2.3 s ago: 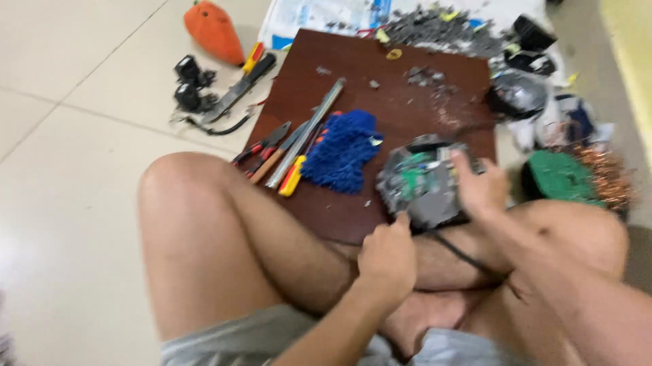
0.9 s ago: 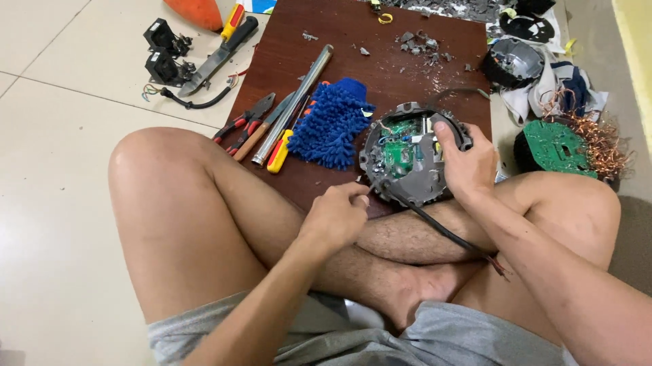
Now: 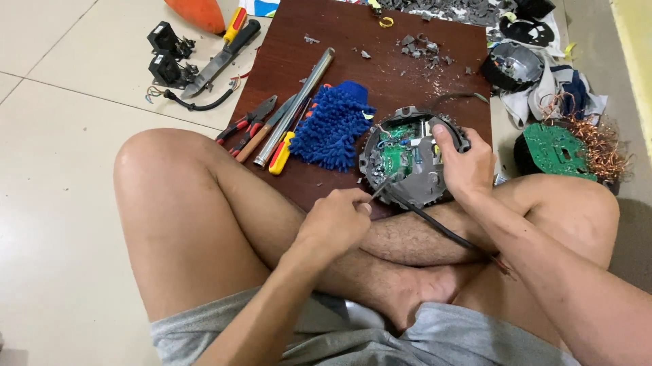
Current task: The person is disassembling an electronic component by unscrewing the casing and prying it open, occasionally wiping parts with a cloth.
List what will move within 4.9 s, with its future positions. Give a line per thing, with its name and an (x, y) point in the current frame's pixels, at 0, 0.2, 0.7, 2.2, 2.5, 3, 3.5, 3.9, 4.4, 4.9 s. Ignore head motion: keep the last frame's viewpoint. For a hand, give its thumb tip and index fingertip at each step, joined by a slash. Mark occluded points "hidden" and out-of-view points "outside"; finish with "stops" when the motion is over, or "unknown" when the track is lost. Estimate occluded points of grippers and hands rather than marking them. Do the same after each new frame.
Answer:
round grey motor casing with circuit board: (412, 159) (411, 159) (410, 161) (422, 157) (426, 157) (436, 153) (444, 150) (443, 152) (427, 156) (421, 156)
blue-handled screwdriver: (373, 196) (379, 198) (376, 199) (387, 197) (391, 204) (404, 192) (401, 190) (399, 188) (396, 185) hidden
left hand: (361, 209)/(368, 203) (368, 204)/(378, 200) (370, 213)/(373, 205) (379, 208)/(385, 198) (393, 215)/(395, 200) (391, 196)/(402, 191) (426, 189)/(416, 181) (427, 195)/(416, 190) (380, 194)/(393, 188) (388, 190)/(392, 194)
right hand: (436, 128)/(452, 134) (434, 130)/(450, 134) (436, 128)/(452, 134) (450, 133)/(468, 145) (429, 121)/(460, 141) (452, 136)/(482, 128) (459, 134)/(485, 132) (454, 137)/(488, 139) (442, 139)/(469, 134) (437, 141)/(463, 134)

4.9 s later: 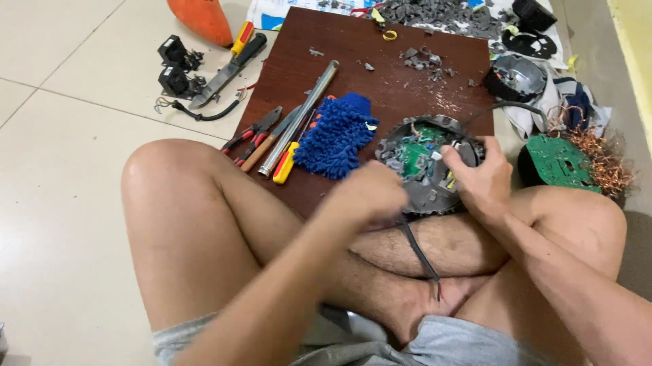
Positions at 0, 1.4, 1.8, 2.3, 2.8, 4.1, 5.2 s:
blue-handled screwdriver: hidden (395, 186) (395, 186) (395, 186) (398, 184) (401, 182) (372, 201)
left hand: (393, 198)/(397, 202) (387, 199)/(394, 197) (416, 216)/(414, 214) (383, 192)/(392, 186) (388, 196)/(397, 189) (384, 190)/(400, 189) (370, 212)/(373, 197)
right hand: (443, 150)/(469, 144) (443, 149)/(468, 143) (444, 148)/(470, 147) (441, 148)/(466, 149) (439, 149)/(464, 148) (442, 150)/(469, 145) (416, 178)/(414, 169)

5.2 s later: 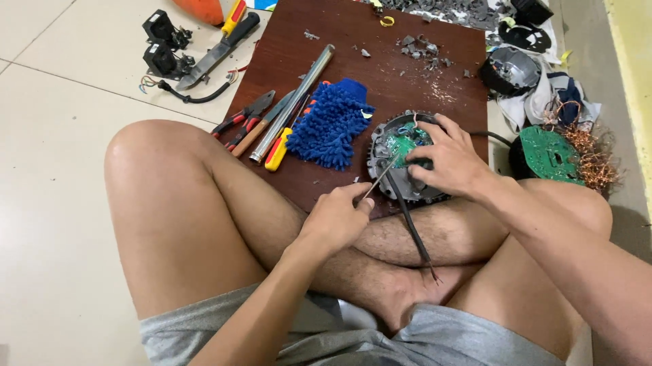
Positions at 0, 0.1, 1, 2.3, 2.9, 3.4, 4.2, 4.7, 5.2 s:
blue-handled screwdriver: (368, 193) (368, 193) (381, 185) (393, 182) (399, 186) (399, 178) (394, 177) (390, 177) (389, 170)
left hand: (366, 204)/(368, 189) (366, 205)/(369, 190) (373, 194)/(379, 186) (392, 191)/(394, 184) (394, 196)/(398, 196) (390, 188)/(399, 185) (385, 185)/(384, 194) (380, 187)/(380, 188) (374, 179)/(377, 185)
right hand: (411, 171)/(410, 161) (411, 168)/(410, 164) (423, 158)/(449, 150) (424, 158)/(451, 148) (426, 157)/(454, 142) (425, 158)/(452, 143) (424, 159)/(453, 145) (423, 159)/(447, 147) (416, 160)/(440, 139)

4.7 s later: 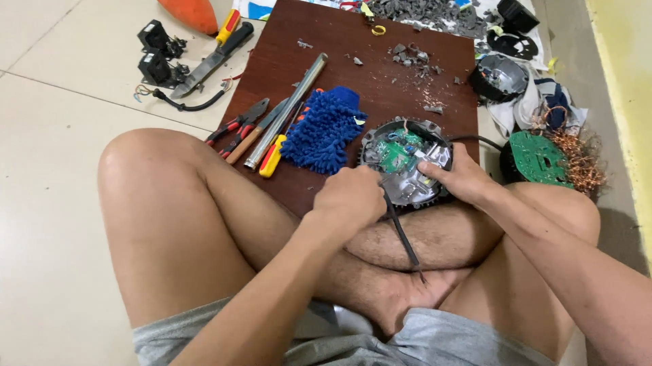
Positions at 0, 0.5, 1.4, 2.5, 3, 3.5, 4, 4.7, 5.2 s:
round grey motor casing with circuit board: (406, 163) (416, 166) (413, 158) (433, 156) (435, 156) (450, 151) (434, 151) (433, 158) (440, 154)
blue-handled screwdriver: (385, 181) (384, 174) hidden (389, 198) (392, 191) (394, 185) (396, 179) (392, 179) (389, 179)
left hand: (375, 190)/(375, 192) (369, 183)/(372, 188) (361, 202)/(363, 208) (372, 219)/(379, 208) (374, 197)/(382, 199) (414, 186)/(415, 188) (393, 195)/(391, 185) (386, 180)/(387, 185) (385, 199)/(390, 195)
right hand: (417, 163)/(441, 151) (410, 163)/(434, 143) (424, 155)/(451, 144) (438, 158)/(475, 135) (432, 157)/(466, 131) (448, 145)/(480, 125) (430, 144)/(456, 139) (439, 151)/(463, 138) (449, 145)/(471, 142)

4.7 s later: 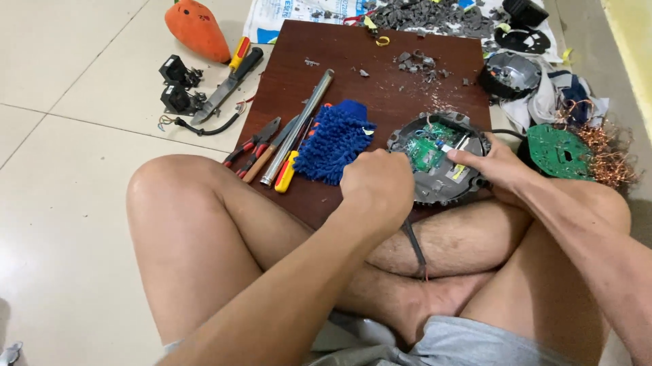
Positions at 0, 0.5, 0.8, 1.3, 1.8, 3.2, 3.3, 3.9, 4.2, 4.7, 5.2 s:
round grey motor casing with circuit board: (438, 159) (446, 154) (425, 156) (428, 163) (428, 164) (432, 171) (432, 172) (431, 171) (425, 170) stops
blue-handled screwdriver: (395, 184) (392, 184) (390, 184) (384, 188) (378, 192) (349, 187) (349, 187) (346, 186) stops
left hand: (387, 185)/(389, 190) (388, 203)/(394, 199) (385, 207)/(382, 192) (381, 202)/(385, 202) (370, 219)/(371, 202) (346, 189)/(348, 188) (346, 190)/(348, 188) (343, 187)/(345, 187) stops
right hand: (443, 152)/(468, 136) (453, 145)/(477, 139) (431, 151)/(453, 147) (426, 161)/(457, 143) (445, 160)/(458, 155) (385, 156)/(406, 150) (391, 151)/(407, 148) (394, 155)/(405, 148) (403, 155)/(407, 149) (395, 178)/(399, 168) (404, 171)/(401, 167)

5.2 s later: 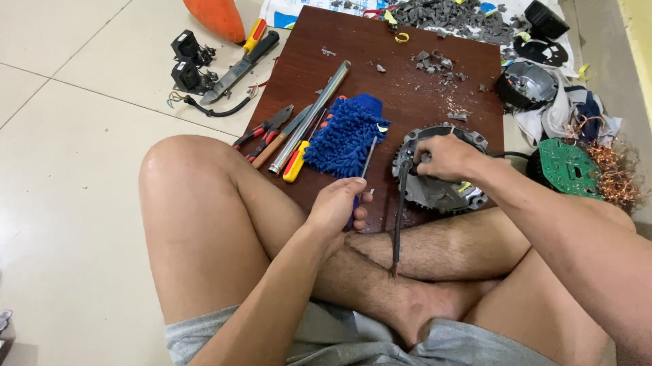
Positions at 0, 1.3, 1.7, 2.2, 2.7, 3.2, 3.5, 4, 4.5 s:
round grey motor casing with circuit board: (441, 170) (442, 167) (444, 164) (445, 168) (445, 166) (441, 167) (455, 167) (452, 171) (445, 170)
blue-handled screwdriver: (363, 178) (400, 156) (386, 187) (374, 183) (383, 205) hidden hidden hidden (406, 198)
left hand: (360, 179)/(362, 181) (402, 183)/(397, 178) (387, 197)/(389, 187) (373, 196)/(372, 191) (381, 216)/(384, 201) (392, 202)/(395, 202) (432, 176)/(435, 181) (423, 190)/(421, 196) (401, 219)/(399, 208)
right hand: (421, 170)/(418, 166) (443, 170)/(475, 156) (453, 149)/(459, 142) (424, 158)/(430, 158) (464, 150)/(500, 160) (457, 140)/(474, 156) (466, 140)/(482, 153) (469, 146)/(488, 157) (474, 144)/(494, 153)

